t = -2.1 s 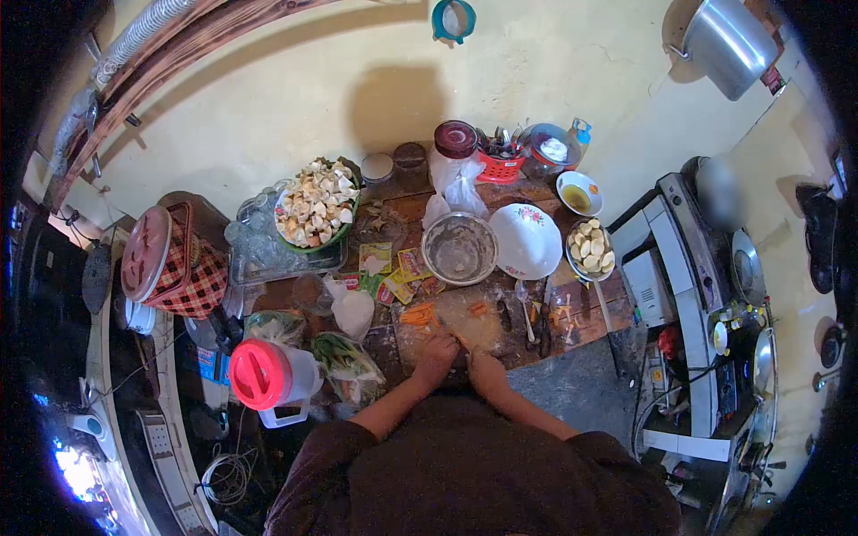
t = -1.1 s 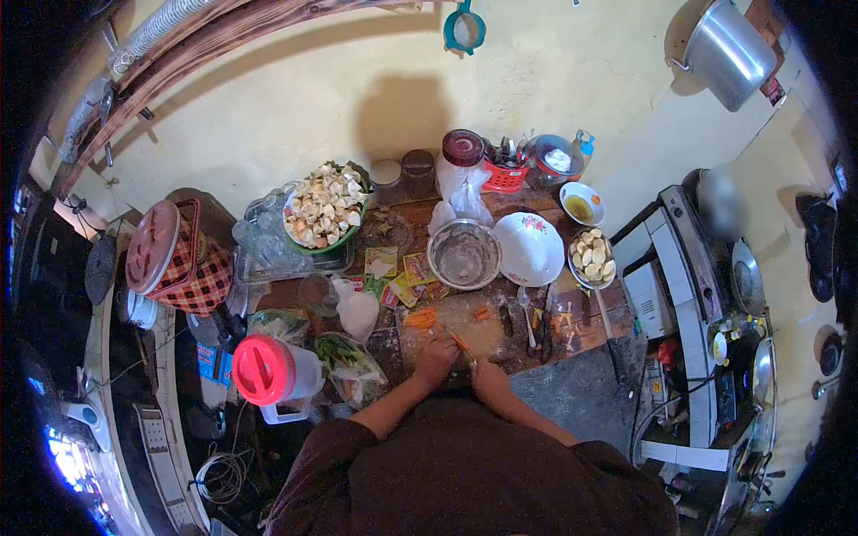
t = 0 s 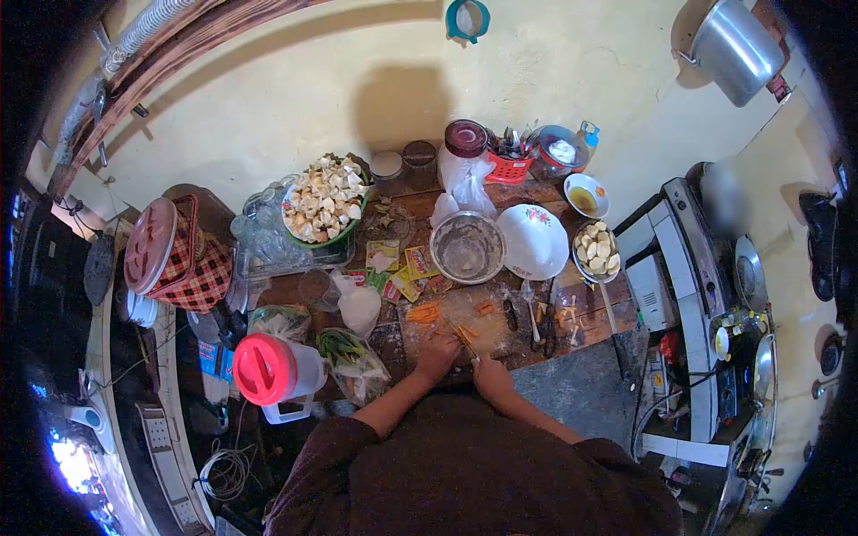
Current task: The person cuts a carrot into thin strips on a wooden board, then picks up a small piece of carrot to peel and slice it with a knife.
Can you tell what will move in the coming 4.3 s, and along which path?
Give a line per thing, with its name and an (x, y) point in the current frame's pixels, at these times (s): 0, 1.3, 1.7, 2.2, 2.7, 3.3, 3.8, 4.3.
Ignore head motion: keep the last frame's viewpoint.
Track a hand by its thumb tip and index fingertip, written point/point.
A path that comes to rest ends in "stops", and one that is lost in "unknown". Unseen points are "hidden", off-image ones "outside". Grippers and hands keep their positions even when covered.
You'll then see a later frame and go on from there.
kitchen knife: (465, 343) (462, 339) (465, 342) (464, 342) (464, 342) (501, 349) (497, 344) (497, 329)
carrot cut into thin strips: (463, 335) (465, 334) (466, 334) (465, 335) (464, 335) (462, 331) (440, 326) (448, 329)
left hand: (458, 348)/(455, 345) (458, 349)/(455, 344) (459, 348)/(455, 346) (458, 349)/(455, 345) (460, 349)/(456, 346) (469, 344)/(471, 334) (446, 333)/(443, 309) (452, 330)/(444, 313)
right hand: (475, 362)/(484, 364) (470, 359)/(478, 361) (475, 360)/(482, 361) (474, 363)/(482, 365) (475, 363)/(483, 361) (501, 352)/(508, 353) (496, 349)/(504, 348) (499, 342)/(506, 342)

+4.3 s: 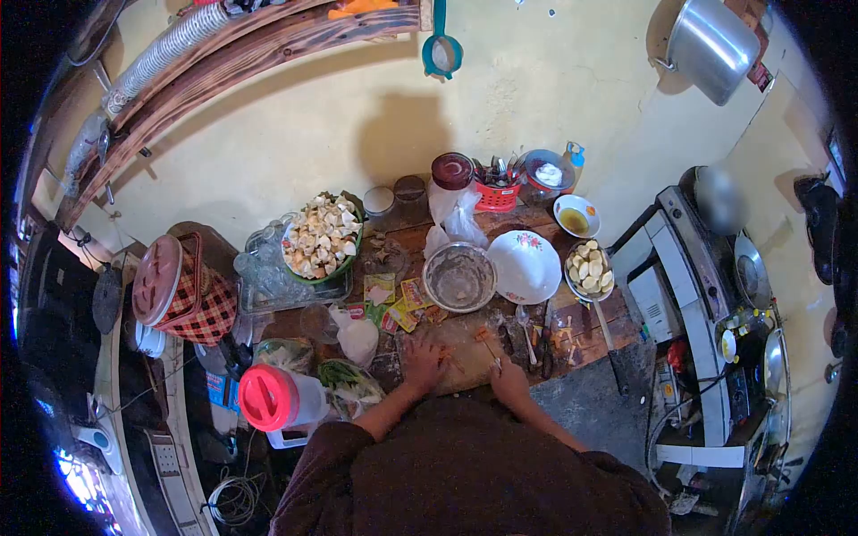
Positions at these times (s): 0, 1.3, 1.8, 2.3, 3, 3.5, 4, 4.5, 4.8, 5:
kitchen knife: (492, 354) (522, 365) (526, 371) (558, 348) (617, 349) (605, 346) stops
carrot cut into thin strips: (445, 356) (422, 354) stops
short carrot chunk: (484, 334) (491, 339) (496, 353) (446, 359) (583, 330) stops
left hand: (447, 357)/(439, 341) (490, 342)/(494, 338) (513, 370)/(498, 371) (451, 345)/(436, 336) (590, 329)/(597, 325) (597, 327)/(599, 322) stops
right hand: (494, 366)/(501, 367) (553, 362)/(555, 370) (548, 364)/(560, 367) (583, 348)/(587, 355) (643, 341)/(647, 348) (631, 338)/(635, 349) stops

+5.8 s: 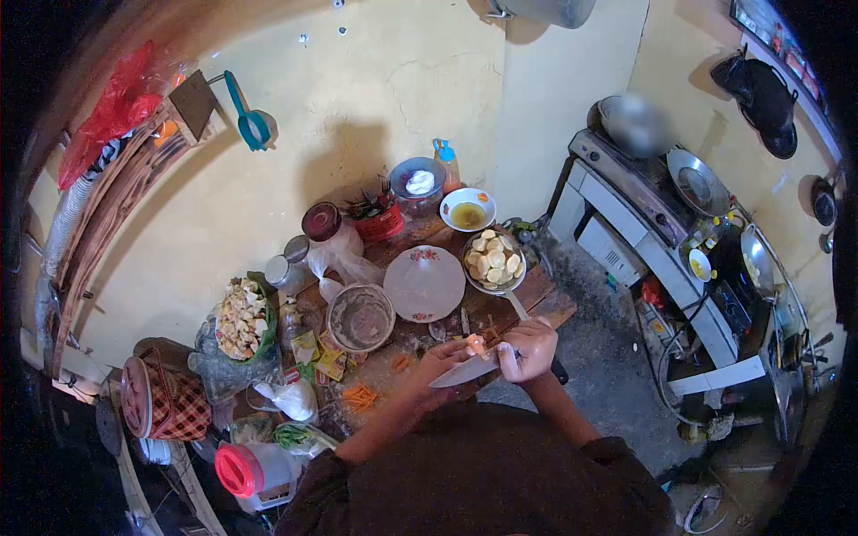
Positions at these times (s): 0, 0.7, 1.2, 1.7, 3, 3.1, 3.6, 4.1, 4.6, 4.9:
kitchen knife: (471, 368) (479, 352) (476, 355) (487, 349) (476, 362) (473, 364) (476, 362) (474, 359) (476, 328) (486, 331)
left hand: (470, 357)/(480, 347) (480, 365)/(483, 345) (481, 365)/(488, 348) (467, 347)/(476, 337) (459, 346)/(467, 333) (462, 350)/(470, 336) (463, 350)/(474, 342) (486, 374)/(485, 349) (483, 364)/(492, 353) (460, 345)/(470, 331)
right hand: (501, 344)/(510, 350) (508, 332)/(514, 338) (503, 332)/(510, 341) (517, 327)/(519, 335) (505, 338)/(514, 345) (501, 342)/(512, 348) (505, 340)/(511, 343) (503, 338)/(509, 341) (504, 321)/(507, 328) (517, 321)/(519, 329)

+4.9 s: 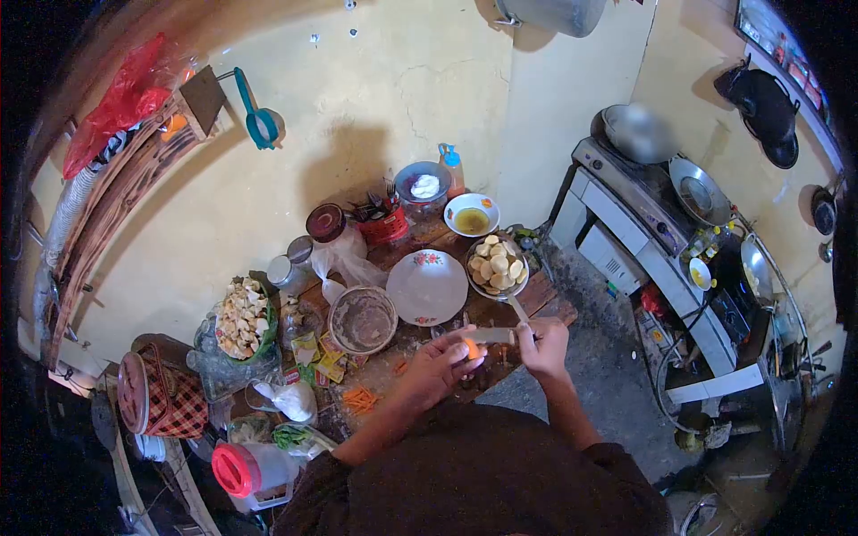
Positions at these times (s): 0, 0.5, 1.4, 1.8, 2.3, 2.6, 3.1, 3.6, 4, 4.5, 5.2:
kitchen knife: (491, 335) (474, 365) (482, 360) (478, 366) (476, 368) (477, 369) (474, 365) (474, 368) (476, 363) (475, 364) (485, 351)
short carrot chunk: (471, 348) (461, 342) (465, 344) (463, 342) (464, 346) (468, 349) (483, 359) (479, 348) (477, 348) (493, 363) (467, 333)
left hand: (465, 348)/(475, 334) (458, 345)/(465, 338) (462, 350)/(475, 340) (460, 354)/(470, 343) (460, 355)/(468, 347) (462, 354)/(471, 347) (481, 373)/(486, 361) (470, 359)/(477, 352) (480, 374)/(481, 354) (493, 374)/(489, 358) (459, 343)/(466, 331)
right hand: (521, 325)/(523, 334) (505, 343)/(513, 348) (510, 340)/(517, 344) (510, 345)/(518, 349) (509, 347)/(520, 353) (509, 346)/(517, 349) (506, 343)/(512, 346) (505, 342)/(511, 348) (506, 340)/(513, 346) (510, 339)/(514, 344) (515, 331)/(519, 340)

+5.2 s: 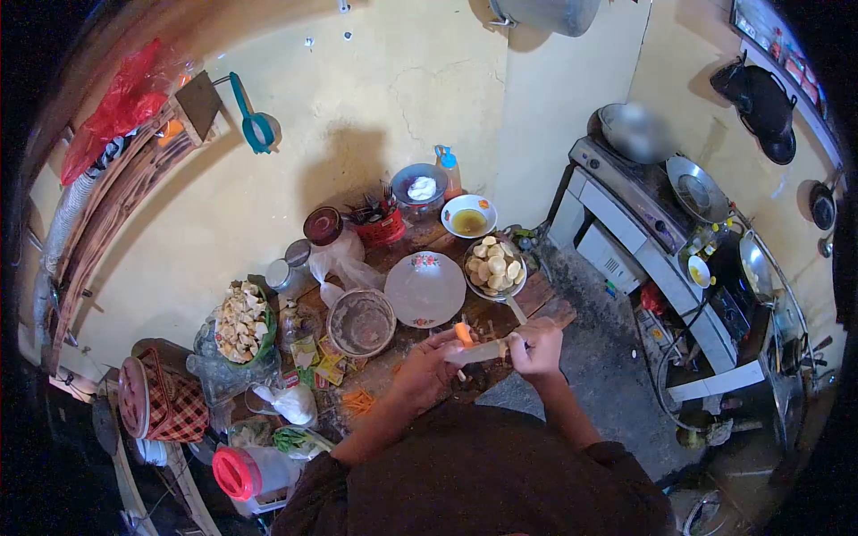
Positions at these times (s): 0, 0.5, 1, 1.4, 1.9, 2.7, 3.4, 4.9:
kitchen knife: (483, 352) (474, 357) (474, 366) (481, 355) (477, 359) (467, 365) (476, 360) (468, 371)
short carrot chunk: (464, 335) (460, 336) (468, 342) (472, 340) (464, 337) (471, 341) (470, 342) (476, 350)
left hand: (456, 345)/(463, 333) (453, 343)/(464, 336) (458, 349)/(472, 341) (469, 353)/(475, 332) (458, 345)/(461, 324) (464, 349)/(466, 331) (464, 349)/(466, 331) (467, 361)/(471, 340)
right hand: (513, 332)/(517, 341) (505, 338)/(513, 345) (507, 341)/(515, 348) (512, 337)/(521, 344) (511, 340)/(518, 344) (503, 342)/(513, 347) (505, 340)/(514, 347) (498, 347)/(507, 354)

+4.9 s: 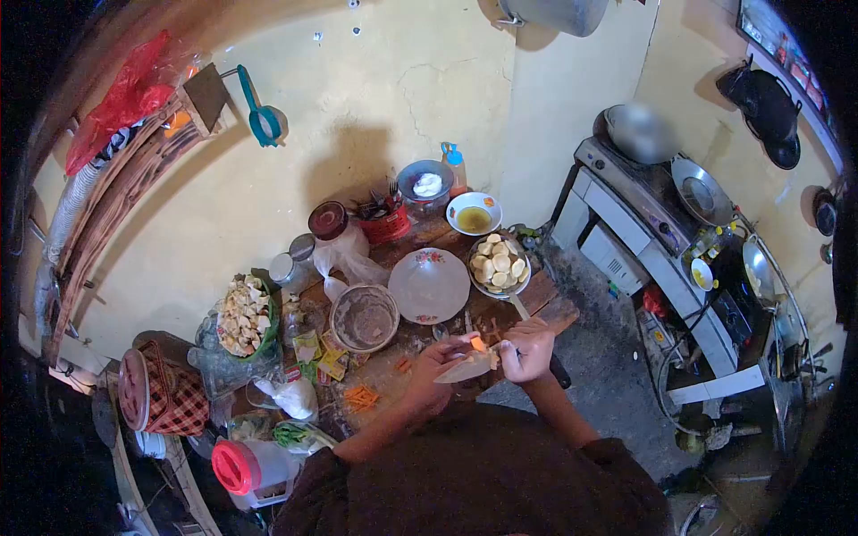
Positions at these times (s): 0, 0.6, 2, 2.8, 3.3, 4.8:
kitchen knife: (472, 367) (473, 361) (475, 336) (496, 330) (509, 330) (510, 334)
short carrot chunk: (480, 346) (497, 366) (486, 359) (489, 363) hidden (483, 335)
left hand: (471, 357)/(475, 336) (487, 374)/(485, 353) (478, 364)/(483, 352) (503, 375)/(496, 327) (507, 364)/(509, 316) (476, 334)/(481, 329)
right hand: (503, 344)/(511, 350) (506, 338)/(513, 344) (508, 327)/(512, 338) (518, 338)/(527, 340) (533, 343)/(539, 347) (535, 340)/(535, 349)

